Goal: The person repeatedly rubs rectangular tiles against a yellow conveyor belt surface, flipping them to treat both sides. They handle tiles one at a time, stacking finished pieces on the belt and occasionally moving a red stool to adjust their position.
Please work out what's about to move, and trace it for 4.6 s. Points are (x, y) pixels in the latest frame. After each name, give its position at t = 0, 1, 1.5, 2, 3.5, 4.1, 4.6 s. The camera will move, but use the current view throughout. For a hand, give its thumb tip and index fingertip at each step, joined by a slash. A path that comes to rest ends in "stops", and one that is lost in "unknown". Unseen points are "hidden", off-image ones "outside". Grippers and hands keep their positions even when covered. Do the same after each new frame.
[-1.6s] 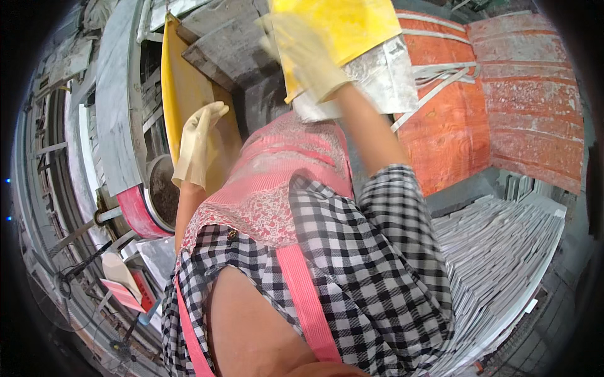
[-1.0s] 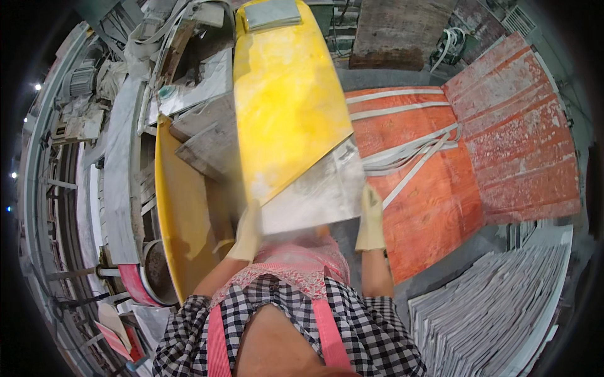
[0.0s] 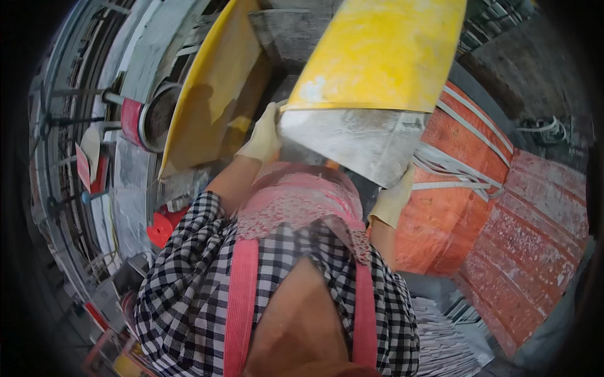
left hand: (274, 105)/(285, 103) (159, 68)/(149, 59) (162, 66)/(156, 57) (153, 77)/(148, 67) (156, 66)/(151, 59) stops
right hand: (399, 169)/(408, 156) (360, 213)/(357, 203) (372, 103)/(374, 90) outside (400, 122)/(415, 118) (394, 139)/(408, 134) (394, 140)/(406, 134)

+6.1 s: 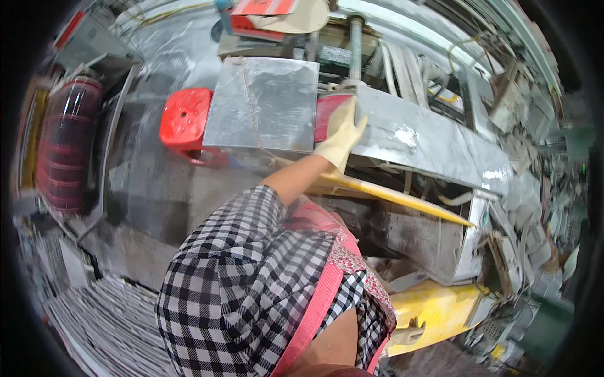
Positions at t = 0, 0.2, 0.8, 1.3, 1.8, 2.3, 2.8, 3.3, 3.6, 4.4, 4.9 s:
red plastic stool: (187, 121) (187, 121) (187, 121) (187, 121) (174, 129) (161, 172) (176, 240) (201, 245) (213, 255) (220, 250) (203, 252)
left hand: (365, 117)/(354, 96) (363, 136)/(352, 126) (285, 157)/(290, 162) (180, 249)/(181, 249) (200, 167)/(209, 158) (155, 161)/(158, 160) (151, 216)/(154, 219) (211, 257)/(212, 254) (217, 276)/(219, 275) (239, 237)/(257, 231) (182, 220)/(189, 209)
right hand: (418, 320)/(421, 319) (441, 271)/(440, 268) (428, 207)/(415, 212) (363, 181)/(362, 171) (308, 223)/(315, 219) (313, 243)/(315, 240) (336, 263)/(332, 259) (306, 263)/(307, 260) (293, 254)/(293, 253) (272, 249)/(268, 251) (269, 244)/(266, 244)

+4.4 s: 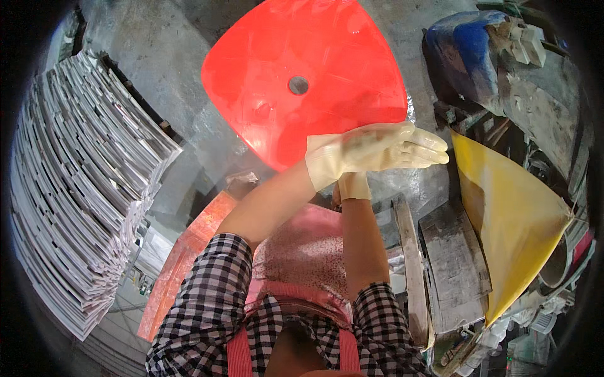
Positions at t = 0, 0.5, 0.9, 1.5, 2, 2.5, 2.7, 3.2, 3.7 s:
red plastic stool: (302, 83) (307, 81) (320, 85) (320, 84) (315, 87) (272, 59) (246, 65) (210, 281) hidden
left hand: (411, 122)/(442, 147) outside (208, 173)/(207, 172) (287, 132)/(283, 124) (286, 124)/(280, 113) (266, 105)/(259, 91) (254, 123)/(248, 107) (455, 221)/(447, 202) unknown
right hand: (360, 138)/(346, 132) (361, 127)/(350, 120) (403, 140)/(390, 136) (196, 117)/(183, 135) (498, 103)/(482, 90) (400, 225)/(389, 216) (405, 228)/(394, 216) (476, 297)/(473, 278) (542, 290)/(546, 269)

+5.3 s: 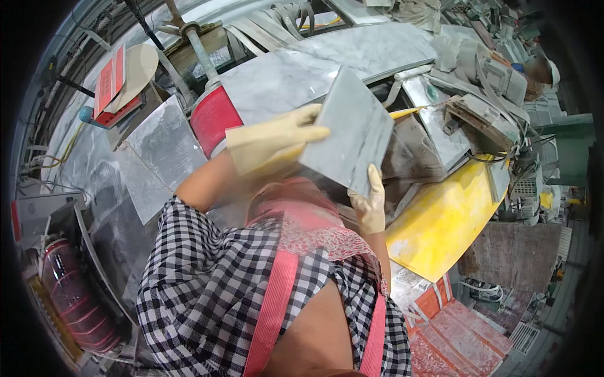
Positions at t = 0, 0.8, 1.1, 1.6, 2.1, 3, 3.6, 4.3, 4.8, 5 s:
grey streaked marble tile: (349, 130) (327, 102) (343, 87) (369, 99) (434, 150) (503, 164) (496, 145) (496, 138) stops
grey marble tile: (257, 90) (268, 71) (275, 62) (339, 48) hidden hidden hidden hidden hidden hidden
left hand: (331, 128)/(332, 111) (269, 79)/(266, 82) (256, 67)/(254, 72) (312, 66)/(312, 74) (405, 121)/(402, 127) (498, 155)/(495, 155) (489, 134)/(483, 127) (484, 150)/(492, 143) (485, 132)/(480, 116) (482, 133)/(475, 115)
right hand: (372, 161)/(366, 150) (355, 128)/(353, 120) (365, 122)/(360, 110) (392, 125)/(386, 118) (444, 177)/(438, 169) (444, 229)/(457, 229) stops

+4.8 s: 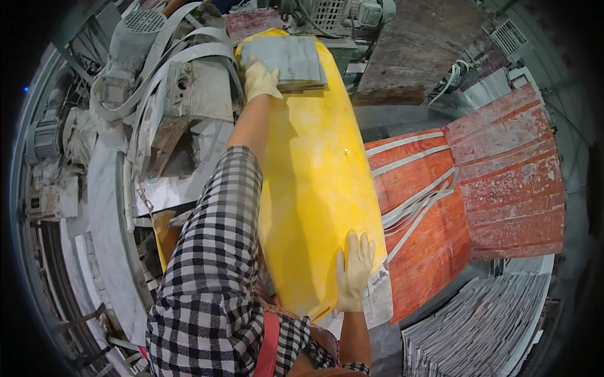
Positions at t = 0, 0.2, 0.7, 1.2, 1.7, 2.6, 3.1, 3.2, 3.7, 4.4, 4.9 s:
grey streaked marble tile: (289, 59) (288, 57) (287, 58) (245, 64) stops
left hand: (275, 66)/(251, 58) (275, 67)/(249, 61) (277, 68)/(248, 62) (277, 226)/(281, 215) (143, 331)/(135, 331) (134, 306)/(125, 300) (128, 310)/(120, 307) (130, 312)/(122, 308) (137, 318)/(129, 316) unknown
right hand: (343, 253)/(355, 234) (343, 254)/(352, 235) (343, 253)/(352, 234) (344, 243)/(356, 224) (354, 239)/(356, 221) (297, 274)/(298, 257) (300, 265)/(299, 247) (297, 266)/(299, 246) (273, 289)/(280, 264) unknown

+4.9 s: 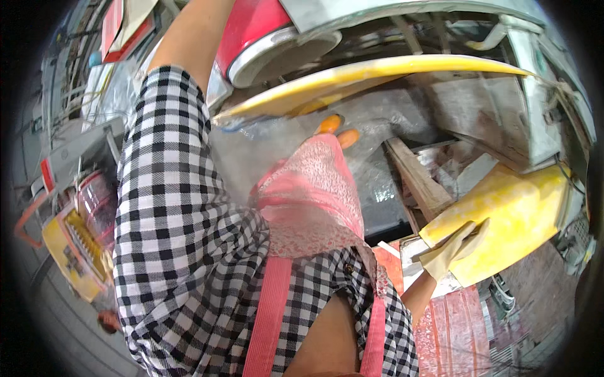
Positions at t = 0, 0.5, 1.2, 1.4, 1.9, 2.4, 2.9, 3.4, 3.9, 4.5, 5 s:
dark-veined white marble tile: (321, 11) outside (460, 68) (485, 114) (495, 166) (491, 138) (520, 159) (516, 212) (511, 213) (514, 209) (492, 218)
white marble tile: hidden hidden hidden hidden hidden hidden hidden outside hidden hidden (579, 232)
left hand: outside outside (405, 33)/(414, 36) (463, 82)/(467, 89) (496, 151)/(488, 148) (503, 116)/(485, 119) outside outside outside (541, 72)/(531, 66) (527, 107)/(521, 104)
right hand: (475, 222)/(488, 219) (476, 172)/(479, 157) (474, 116)/(466, 98) (479, 157)/(478, 146) (479, 205)/(480, 188) (468, 178)/(475, 167) (522, 196)/(521, 188) (519, 230)/(518, 232) (514, 234)/(515, 233) (518, 233)/(517, 227) (475, 254)/(480, 245)

